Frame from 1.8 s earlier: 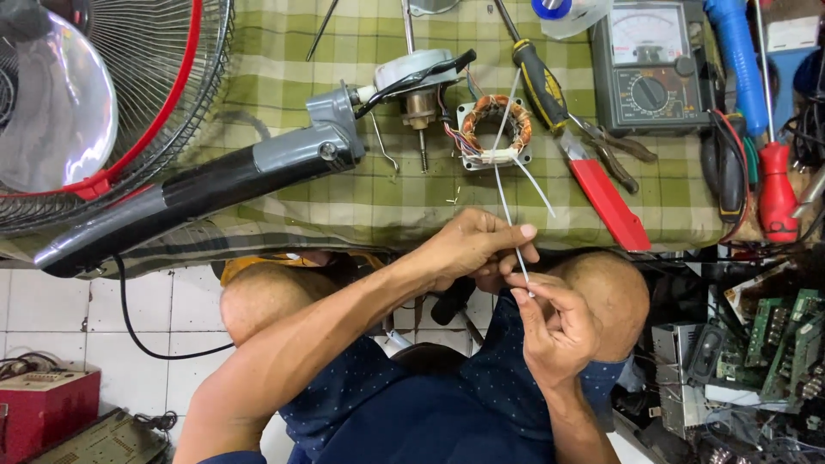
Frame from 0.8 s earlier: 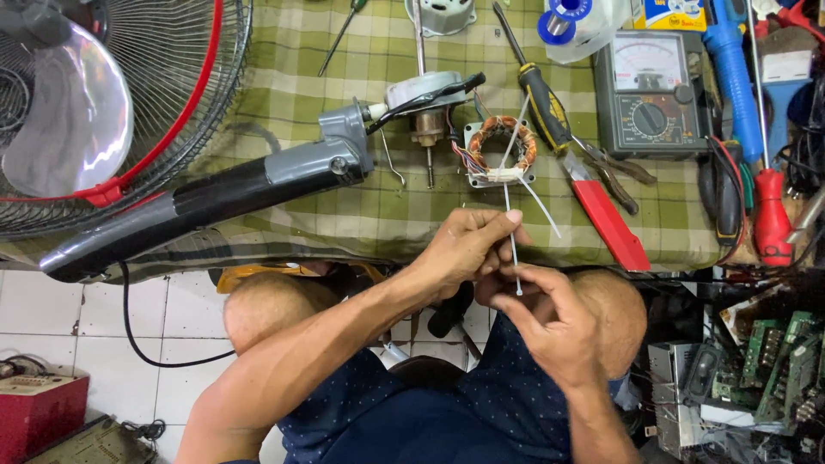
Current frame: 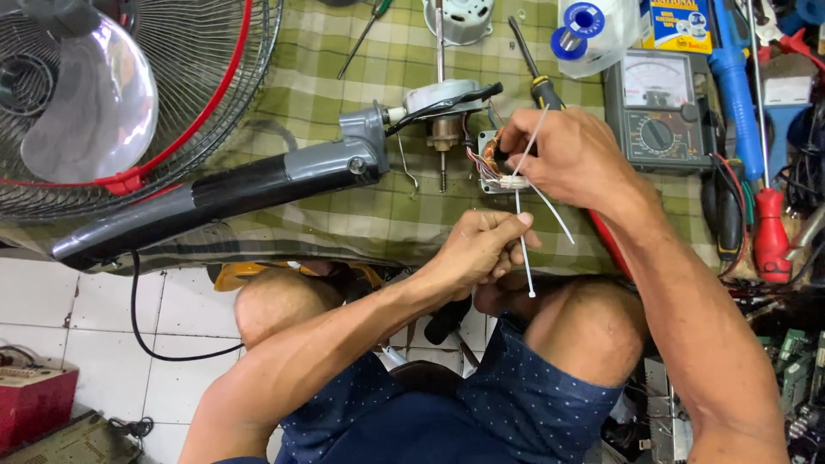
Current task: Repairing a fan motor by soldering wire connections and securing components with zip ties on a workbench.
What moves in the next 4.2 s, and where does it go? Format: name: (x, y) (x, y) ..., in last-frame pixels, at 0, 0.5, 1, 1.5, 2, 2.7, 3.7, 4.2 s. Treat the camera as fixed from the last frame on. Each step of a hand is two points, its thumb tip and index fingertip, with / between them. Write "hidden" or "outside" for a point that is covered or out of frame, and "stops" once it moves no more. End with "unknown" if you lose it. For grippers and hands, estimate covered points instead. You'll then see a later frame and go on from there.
white zip tie: (522, 237) (521, 235) (516, 202) (515, 191) (517, 190) (513, 189) (520, 186) (521, 184)
left hand: (527, 215)/(538, 237) (524, 212)/(532, 232) (522, 208)/(529, 229) (524, 215)/(528, 236) (525, 207)/(530, 227) (521, 212)/(523, 222) (505, 207)/(517, 211) (516, 209)/(522, 212)
right hand: (512, 164)/(507, 154) (512, 165)/(503, 152) (522, 146)/(515, 124) (519, 133)/(517, 111) (538, 108)/(557, 85) (513, 149)/(510, 132) (523, 164)/(521, 157) (531, 193)/(533, 189)

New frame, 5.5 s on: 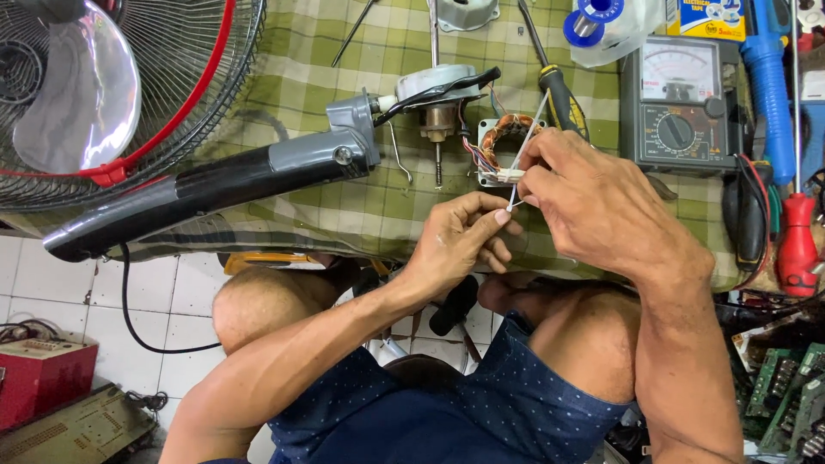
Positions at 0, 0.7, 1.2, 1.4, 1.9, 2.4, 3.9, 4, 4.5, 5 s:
left hand: (507, 212)/(515, 211) (507, 214)/(514, 209) (510, 215)/(515, 214) (511, 215)/(513, 211) (510, 208)/(508, 208) (513, 205)/(509, 201) (527, 215)/(525, 214) (526, 212)/(526, 217) (520, 209)/(517, 214) (520, 199)/(518, 204)
right hand: (540, 186)/(544, 194) (535, 180)/(543, 189) (523, 190)/(532, 189) (518, 194)/(524, 193) (501, 278)/(499, 275) (511, 221)/(509, 213) (518, 212)/(506, 219) (514, 218)/(503, 222) (513, 241)/(507, 246) (522, 226)/(522, 206)

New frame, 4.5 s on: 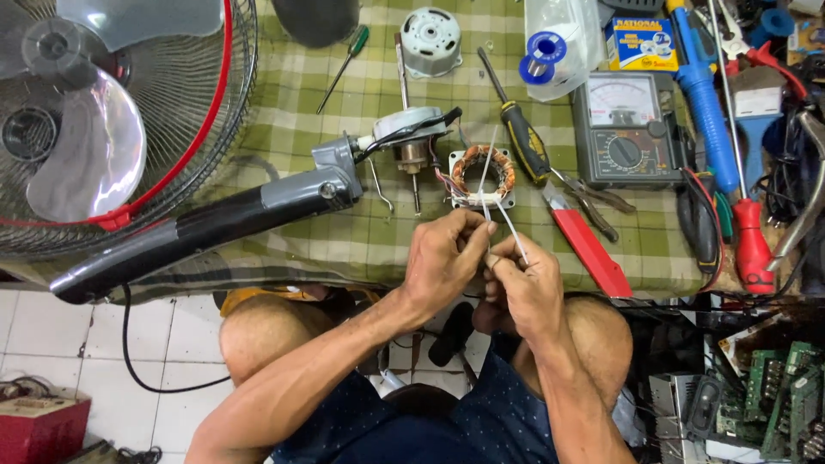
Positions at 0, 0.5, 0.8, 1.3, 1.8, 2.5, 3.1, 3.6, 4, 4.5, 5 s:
white zip tie: (486, 210) (484, 206) (487, 216) (489, 221) (487, 219) (489, 212) (487, 211) (489, 211) (491, 227) (490, 216) (492, 218)
left hand: (490, 227)/(489, 232) (488, 218)/(487, 223) (460, 210)/(467, 203) (477, 179)/(471, 195) (476, 182)/(459, 200) (488, 181)/(481, 182) (479, 226)/(480, 182) (493, 227)/(483, 187) (492, 220)/(488, 182) (482, 217)/(493, 170) (489, 213)/(487, 185)
right hand: (489, 258)/(484, 262) (493, 242)/(493, 224) (495, 236)/(492, 227) (498, 240)/(487, 226) (478, 236)/(482, 221) (483, 217)/(486, 221) (489, 225)/(480, 222) (492, 229)/(484, 229) (497, 249)/(488, 245) (494, 225)/(491, 225) (496, 225)/(492, 229)

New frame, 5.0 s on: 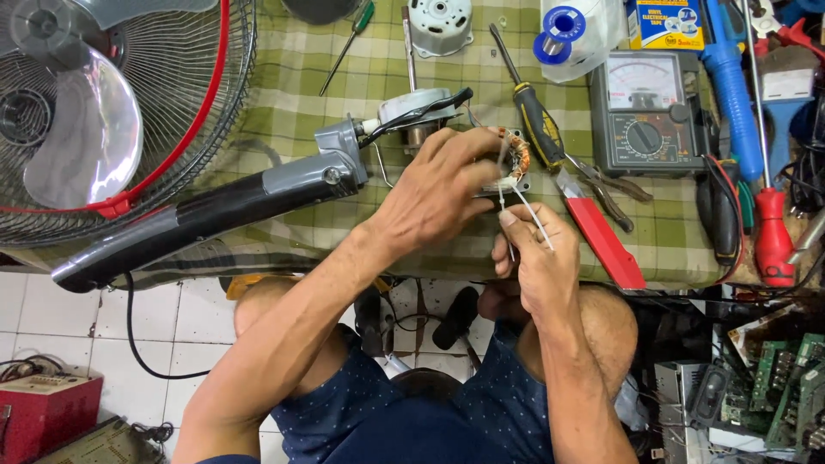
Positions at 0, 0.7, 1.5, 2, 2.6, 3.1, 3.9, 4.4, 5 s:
white zip tie: (503, 206) (502, 214) (501, 200) (507, 202) (505, 208) (512, 205) (520, 213) stops
left hand: (501, 202)/(499, 171) (496, 194)/(498, 197) (503, 186)/(499, 180) (493, 191)/(506, 191) (493, 197)/(509, 194) (491, 196)/(509, 189) (502, 190)/(496, 177) (500, 194)/(498, 172) (519, 185)/(505, 173)
right hand: (508, 214)/(503, 217) (508, 227)/(504, 226) (507, 214)/(497, 219) (515, 210)/(507, 213) (512, 218)/(502, 217) (528, 211)/(511, 214) (514, 177)/(506, 187) (531, 195)/(537, 149) (672, 213)/(676, 204)

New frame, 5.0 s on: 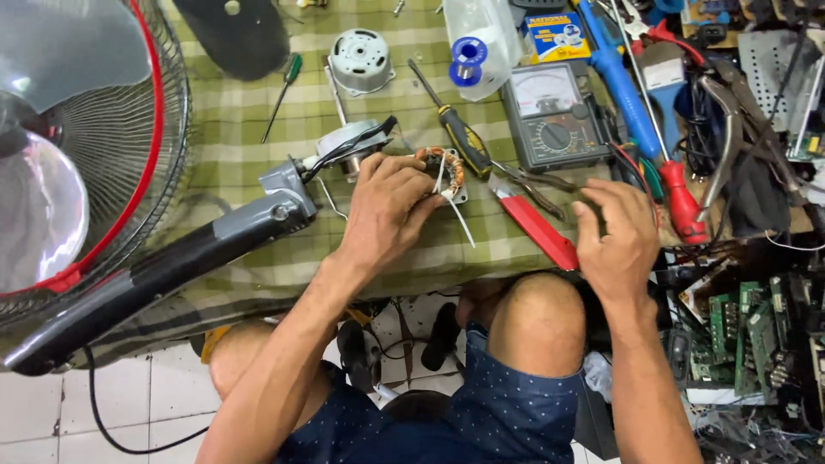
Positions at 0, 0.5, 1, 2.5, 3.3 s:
left hand: (446, 199)/(432, 191) (427, 187)/(422, 193) (429, 199)/(422, 190) (428, 189)/(427, 183) (439, 201)/(446, 190)
right hand: (583, 201)/(584, 193) (651, 173)/(642, 179) (416, 181)/(414, 178) (631, 165)/(643, 178) (642, 185)/(644, 189)

